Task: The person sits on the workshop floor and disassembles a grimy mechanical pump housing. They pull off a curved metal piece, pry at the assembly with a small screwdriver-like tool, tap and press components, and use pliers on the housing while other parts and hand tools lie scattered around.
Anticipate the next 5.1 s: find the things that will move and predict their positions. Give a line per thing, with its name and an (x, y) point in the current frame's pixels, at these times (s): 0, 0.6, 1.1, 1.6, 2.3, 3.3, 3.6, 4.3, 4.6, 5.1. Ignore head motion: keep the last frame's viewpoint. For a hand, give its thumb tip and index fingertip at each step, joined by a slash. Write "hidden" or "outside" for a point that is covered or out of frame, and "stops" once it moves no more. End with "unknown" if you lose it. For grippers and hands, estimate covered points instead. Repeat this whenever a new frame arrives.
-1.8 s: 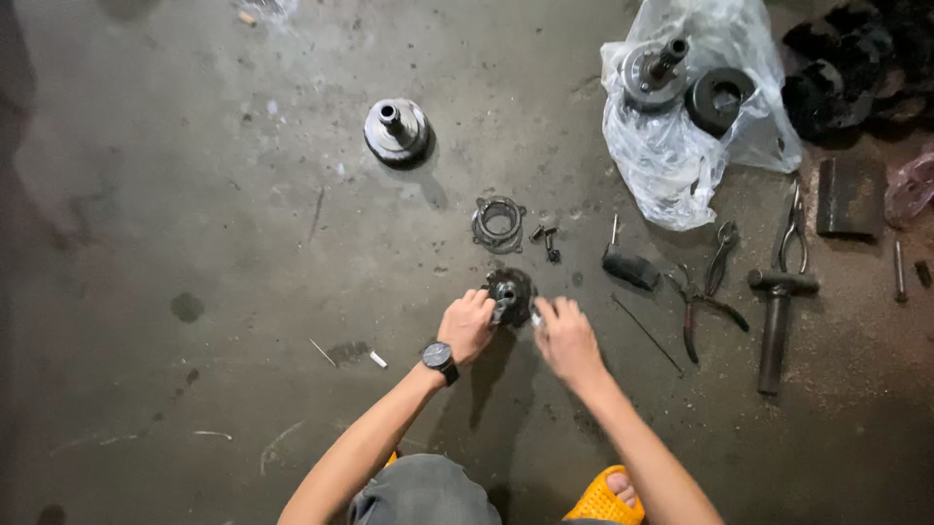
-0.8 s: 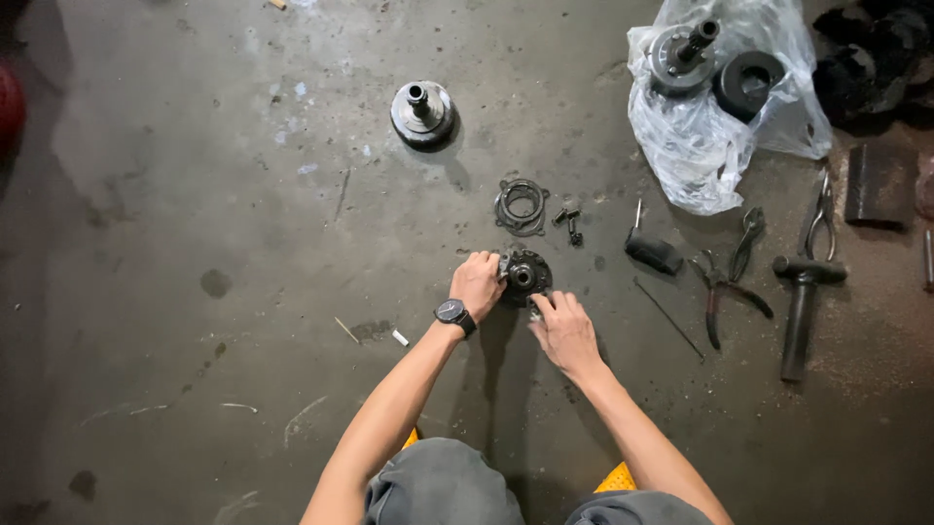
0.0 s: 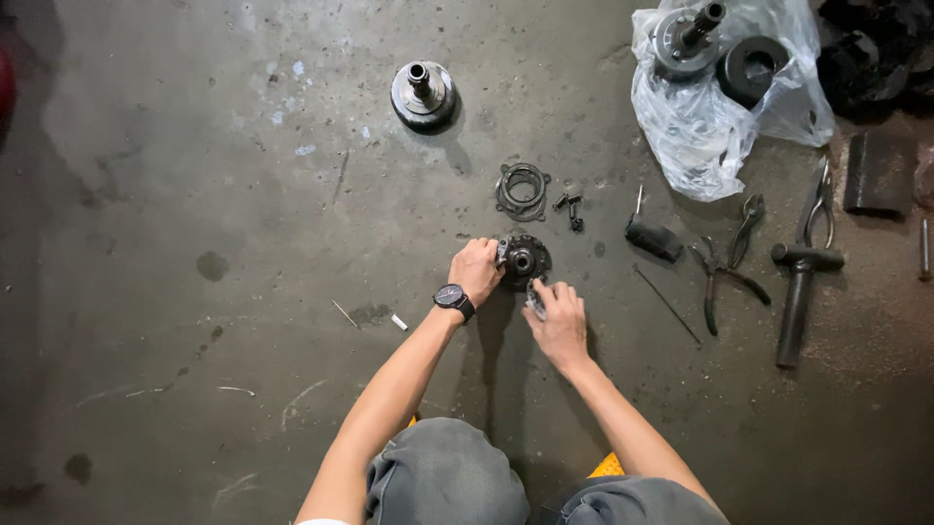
left hand: (502, 265)/(494, 252) (527, 263)/(529, 265) (520, 290)/(497, 289) (511, 286)/(493, 293) (537, 246)/(549, 244) (503, 236)/(504, 205) (513, 288)/(505, 261) (509, 283)/(521, 263) stops
right hand: (526, 310)/(537, 281) (553, 281)/(545, 269) (564, 267)/(568, 249) (547, 279)/(551, 251) (540, 269)/(546, 245) (538, 307)/(550, 274) (538, 304)/(549, 271) (513, 331)/(529, 301) (558, 272)/(560, 248) (545, 272)/(553, 263)

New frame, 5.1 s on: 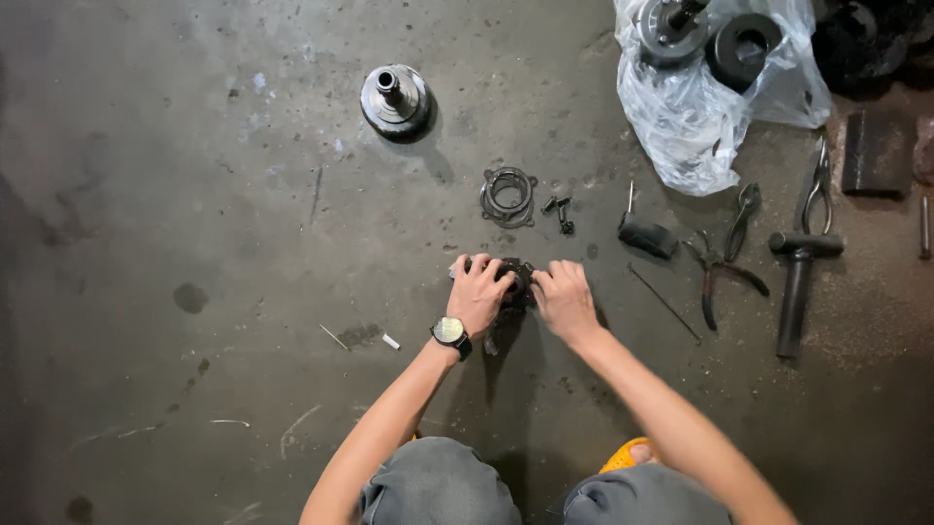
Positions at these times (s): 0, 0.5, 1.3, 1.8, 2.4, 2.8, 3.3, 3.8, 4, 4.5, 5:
dark round housing with curved metal shoes: (512, 284) (521, 287) (511, 273) (535, 268) (533, 286) (511, 310) (496, 304) (507, 310) stops
metal hammer: (798, 283) (798, 283) (798, 283) (798, 283) (798, 283) (784, 280) (764, 337) (565, 339) (543, 337) (549, 329) (546, 323)
short dark metal punch: hidden hidden outside (902, 195) (556, 308) (495, 296) (475, 303) (517, 305) hidden hidden hidden
left hand: (500, 291)/(509, 273) (519, 290)/(529, 265) (499, 265)/(497, 260) (539, 271)/(535, 269) (553, 334)/(564, 307) (497, 307)/(503, 288) (472, 314)/(475, 297) (510, 313)/(514, 299) (510, 313)/(514, 300) (511, 311)/(513, 299) (511, 305)/(514, 295)
right hand: (534, 283)/(541, 273) (551, 280)/(552, 269) outside (929, 187)/outside (563, 317)/(564, 309) (758, 288)/(779, 279) (738, 313)/(741, 317) (548, 357)/(558, 322) (531, 354)/(538, 311) (529, 348)/(535, 308) (530, 344)/(536, 304)

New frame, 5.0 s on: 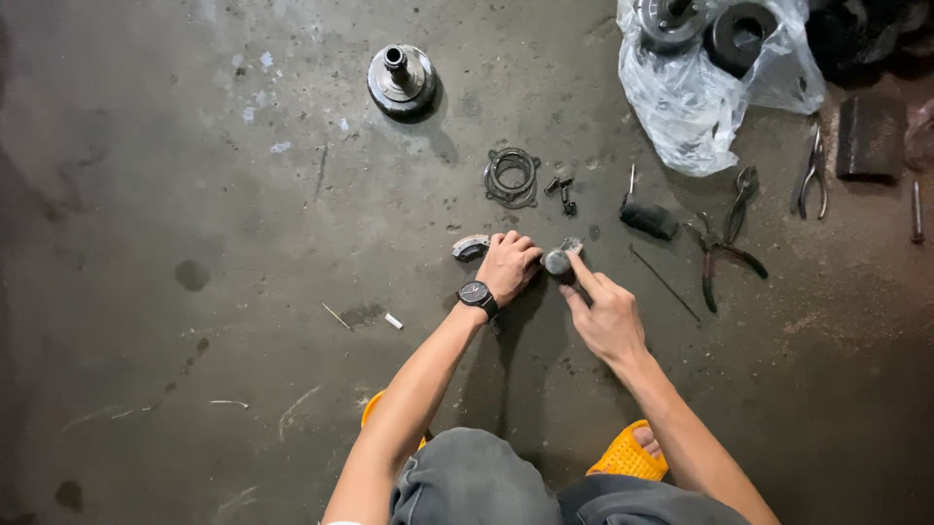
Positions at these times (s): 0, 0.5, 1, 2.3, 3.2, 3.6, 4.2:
dark round housing with curved metal shoes: (531, 265) (523, 264) (515, 263) (520, 261) (534, 251) (588, 243) (544, 261)
metal hammer: (572, 281) (599, 280) (574, 306) (545, 310) (641, 310) stops
short dark metal punch: hidden (511, 251) (520, 289) hidden (601, 276) (814, 233) (870, 187)
left hand: (537, 265)/(540, 254) (514, 261)/(512, 243) (510, 302)/(513, 285) (515, 303)/(515, 287) (563, 284)/(567, 276) (584, 263)/(590, 232) (522, 283)/(528, 261)
right hand: (565, 292)/(571, 252) (581, 286)/(594, 253) (562, 318)/(573, 280) (547, 328)/(539, 288) (604, 291)/(605, 275) (795, 244)/(798, 244) (729, 247)/(734, 239)

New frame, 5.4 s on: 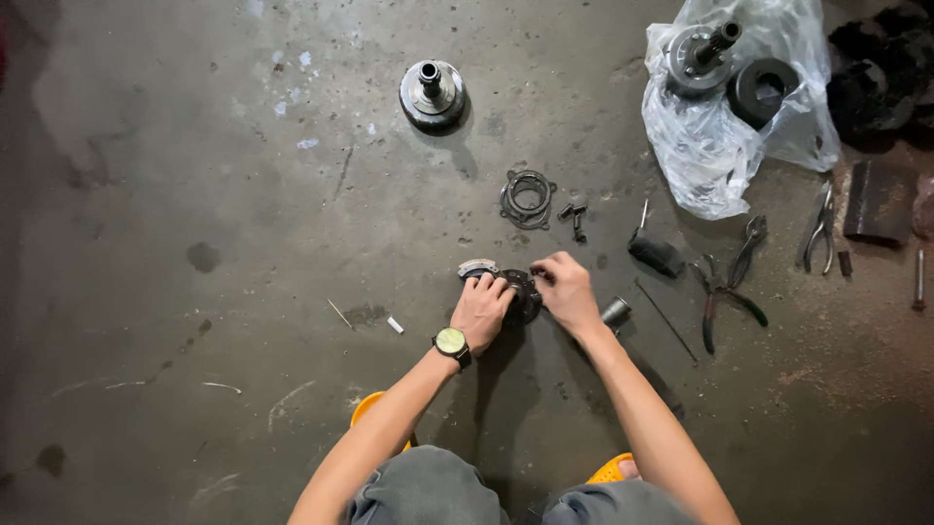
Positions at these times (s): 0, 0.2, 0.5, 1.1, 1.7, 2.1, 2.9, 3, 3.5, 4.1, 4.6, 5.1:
dark round housing with curved metal shoes: (517, 295) (516, 293) (518, 294) (520, 292) (520, 281) stops
left hand: (506, 307)/(512, 293) (506, 306)/(508, 297) (506, 306)/(508, 298) (508, 299)/(519, 285) (516, 288)/(512, 246) (511, 286)/(495, 244) (512, 290)/(497, 247) stops
right hand: (538, 276)/(537, 264) (524, 282)/(522, 272) (525, 285)/(517, 277) (594, 285)/(598, 255) (587, 244)/(592, 231) (579, 264)/(586, 257) (529, 275)/(530, 261) (530, 274)/(532, 262) (567, 306)/(579, 260) (546, 308)/(538, 276) (549, 320)/(534, 282) (547, 322)/(534, 284)

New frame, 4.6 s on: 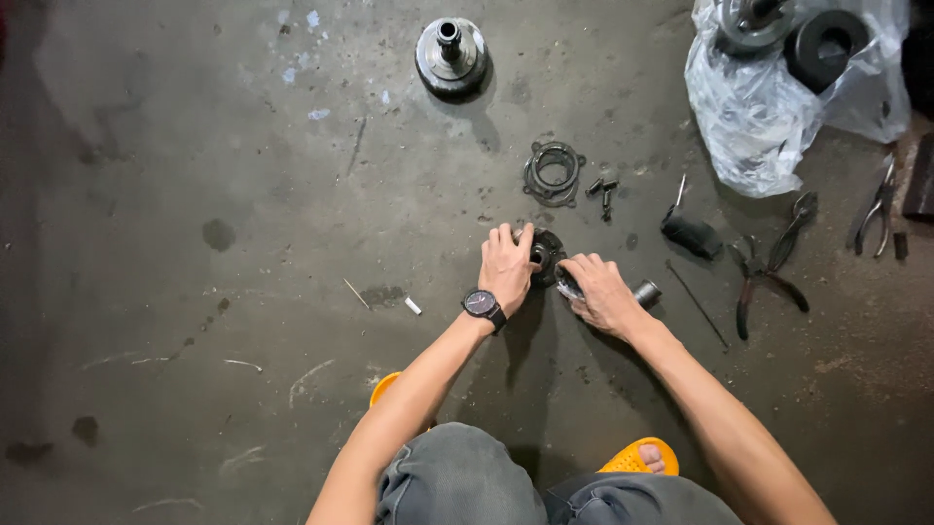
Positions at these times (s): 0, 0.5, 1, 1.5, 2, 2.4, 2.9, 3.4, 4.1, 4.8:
small dark spring: (606, 214) (606, 214) (610, 210) (580, 269) (579, 268) (579, 266) (574, 277) (570, 286) (560, 300) hidden
left hand: (537, 265)/(531, 223) (537, 268)/(532, 225) (541, 268)/(532, 224) (530, 253)/(514, 234) (518, 260)/(511, 240) (536, 263)/(519, 228) (541, 267)/(529, 232) stops
right hand: (577, 303)/(563, 263) (576, 305)/(563, 265) (608, 215)/(620, 205) (590, 278)/(588, 268) (558, 285)/(560, 279) (586, 277)/(588, 267) (549, 283)/(558, 279) (565, 288)/(570, 278) (567, 298)/(565, 288) (571, 299)/(576, 286)

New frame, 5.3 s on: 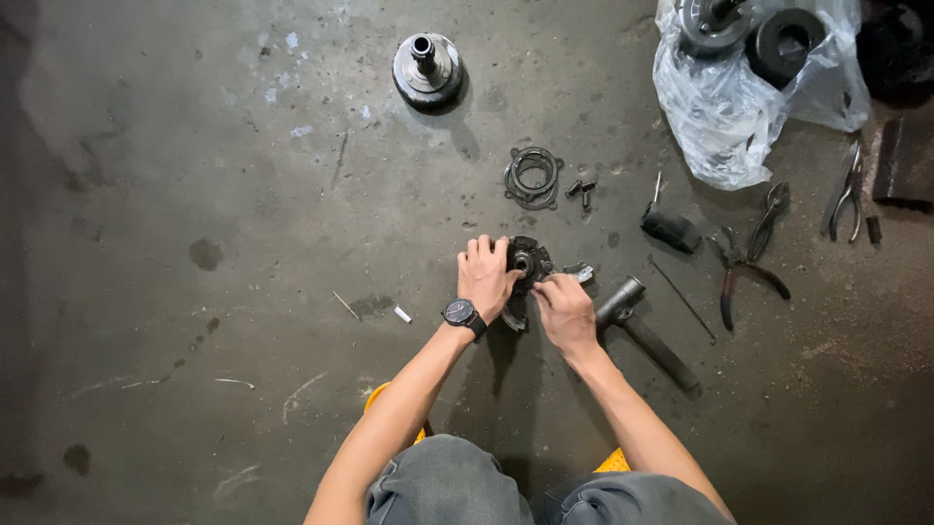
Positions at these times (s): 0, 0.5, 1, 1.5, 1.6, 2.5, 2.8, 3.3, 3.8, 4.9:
right hand: (537, 291)/(543, 283) (531, 291)/(536, 287) (557, 290)/(548, 259) (541, 324)/(536, 283) (543, 321)/(534, 284) (561, 268)/(559, 250) (556, 253)/(552, 229) (579, 283)/(584, 275) (540, 265)/(544, 255) (560, 262)/(573, 243)

